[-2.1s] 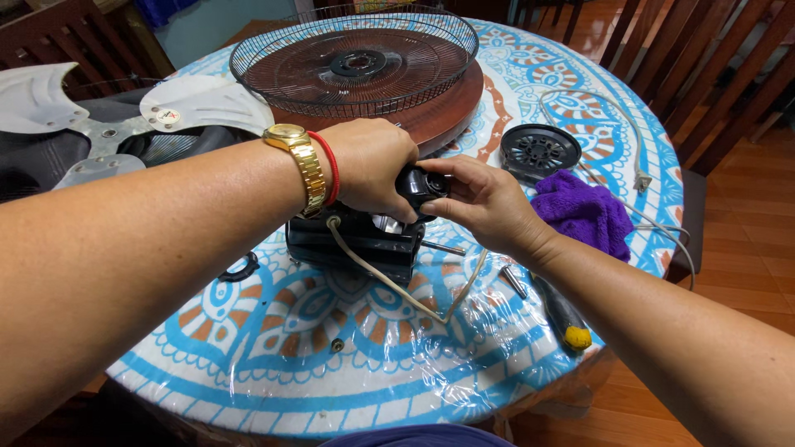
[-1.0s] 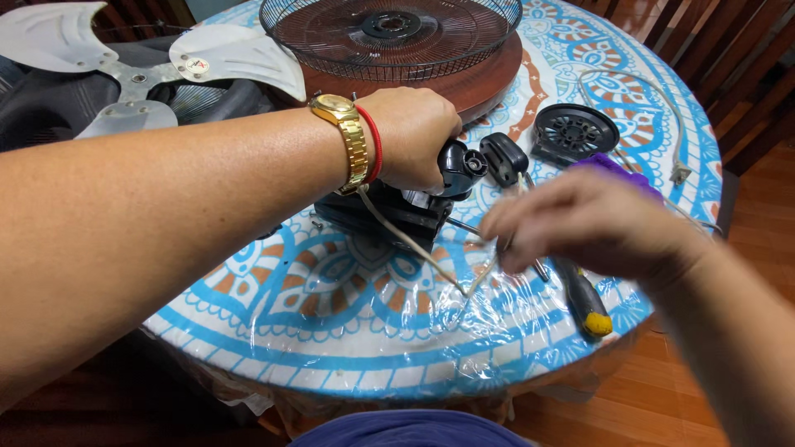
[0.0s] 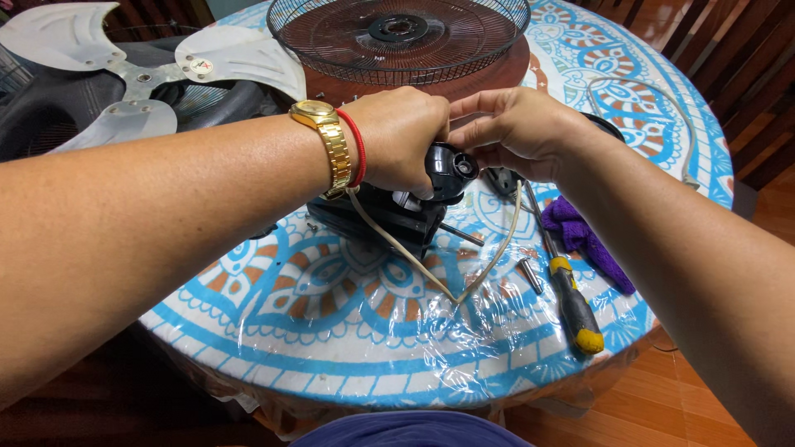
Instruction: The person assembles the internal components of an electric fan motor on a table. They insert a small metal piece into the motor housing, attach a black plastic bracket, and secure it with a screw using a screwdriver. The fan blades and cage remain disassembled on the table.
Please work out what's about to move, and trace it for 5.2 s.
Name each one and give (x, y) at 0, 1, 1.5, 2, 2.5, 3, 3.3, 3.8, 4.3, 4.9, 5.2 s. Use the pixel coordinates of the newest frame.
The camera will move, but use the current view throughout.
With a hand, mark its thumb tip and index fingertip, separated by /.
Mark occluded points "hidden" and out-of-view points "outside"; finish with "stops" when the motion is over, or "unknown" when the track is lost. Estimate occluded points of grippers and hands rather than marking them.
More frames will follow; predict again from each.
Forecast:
black fan motor with neck bracket: (388, 211) (385, 211) (386, 209) (382, 211) (383, 207) (381, 205) (380, 199) (381, 192) (380, 185) stops
silver metal bolt: (530, 276) (530, 276) (491, 245) (445, 208) (443, 208) (447, 203) (449, 188) (447, 199) (440, 183) (424, 173) (427, 176)
left hand: (423, 193)/(432, 146) (417, 197)/(425, 150) (418, 201)/(429, 147) (419, 200)/(432, 148) (423, 202)/(426, 162) (426, 192)/(430, 153) (428, 186)/(436, 139) (418, 175)/(421, 134) (411, 171)/(419, 134) (406, 167)/(413, 133) (415, 170)/(431, 120)
right hand: (453, 135)/(446, 118) (511, 145)/(500, 139) (520, 231)/(517, 216) (447, 233)/(451, 221) (450, 230)/(450, 219) (447, 222)/(455, 202) (451, 197)/(452, 190) (449, 209)/(451, 195) (439, 201)/(441, 185) (422, 189)/(426, 176) (423, 196)/(431, 183)

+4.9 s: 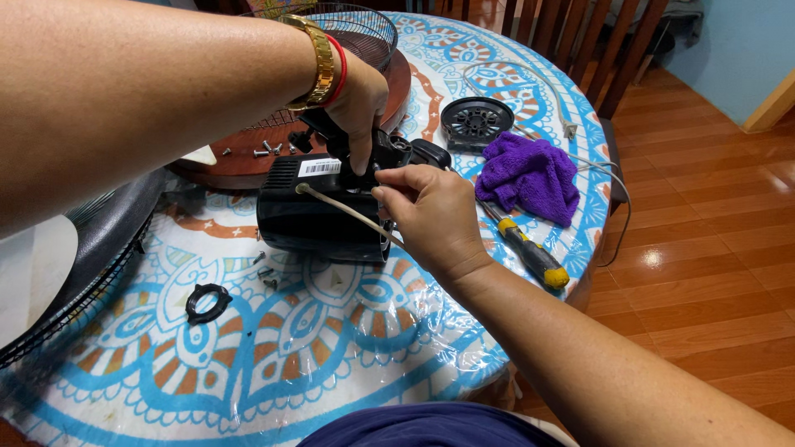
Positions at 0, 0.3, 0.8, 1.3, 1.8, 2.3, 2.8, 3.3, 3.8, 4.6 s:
black fan motor with neck bracket: (330, 199) (335, 199) (335, 195) (331, 200) (332, 198) (331, 203) (335, 216) (350, 215) (329, 220) (331, 223)
left hand: (354, 176)/(347, 144) (362, 176)/(359, 128) (358, 182)/(349, 137) (356, 179)/(339, 142) (360, 176)/(341, 144) (363, 182)/(341, 151) (361, 204)/(359, 179) (352, 261)/(339, 202) (357, 279)/(333, 219) (366, 278)/(330, 234)
right hand: (379, 188)/(378, 176) (382, 195)/(383, 181) (385, 204)/(383, 189) (381, 199)/(375, 185) (382, 193)/(380, 175) (383, 180)/(419, 157) (379, 207)/(398, 167) (371, 259)/(380, 207) (371, 280)/(368, 212) (378, 282)/(363, 225)

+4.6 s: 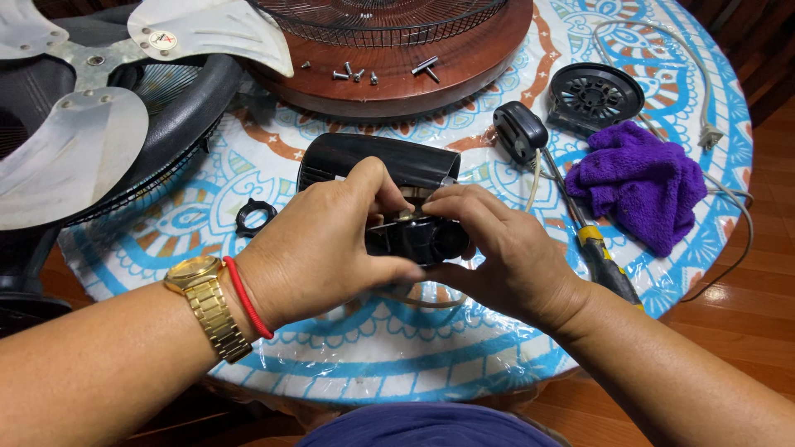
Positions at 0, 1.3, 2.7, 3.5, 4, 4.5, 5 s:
black fan motor with neck bracket: (395, 192) (398, 199) (400, 204) (391, 214) (404, 210) (413, 211) (416, 207)
left hand: (417, 269)/(392, 206) (402, 205)/(386, 202) (396, 206)/(399, 197) (403, 223)/(403, 218) (408, 205)/(413, 204) (416, 207)/(409, 214) (415, 219)/(415, 200)
right hand: (427, 272)/(432, 206) (432, 270)/(423, 214) (425, 275)/(422, 208) (428, 285)/(423, 224) (432, 283)/(432, 220) (459, 270)/(450, 213) (457, 265)/(443, 205)

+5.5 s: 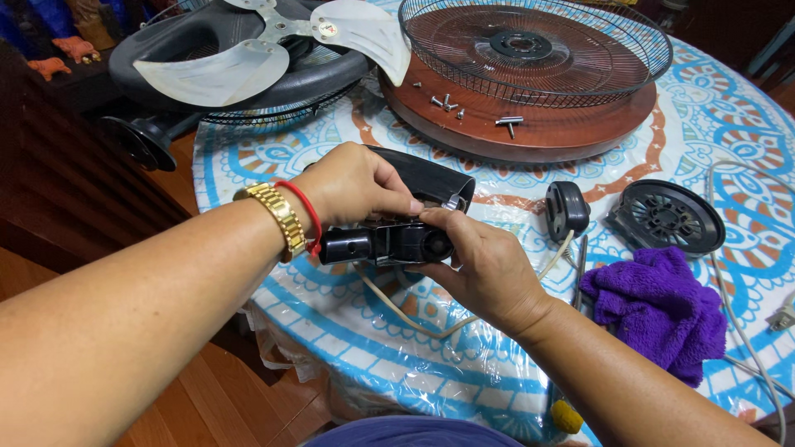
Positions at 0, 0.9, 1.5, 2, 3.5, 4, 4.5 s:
left hand: (411, 213)/(402, 212) (420, 199)/(412, 197) (417, 185)/(425, 180) (432, 190)/(406, 199) (433, 188)/(407, 197) (437, 184)/(423, 190) (441, 208)/(441, 174)
right hand: (415, 267)/(426, 215) (420, 260)/(435, 207) (426, 253)/(451, 194) (426, 253)/(453, 193) (428, 248)/(455, 192) (435, 243)/(461, 188) (459, 217)/(494, 167)

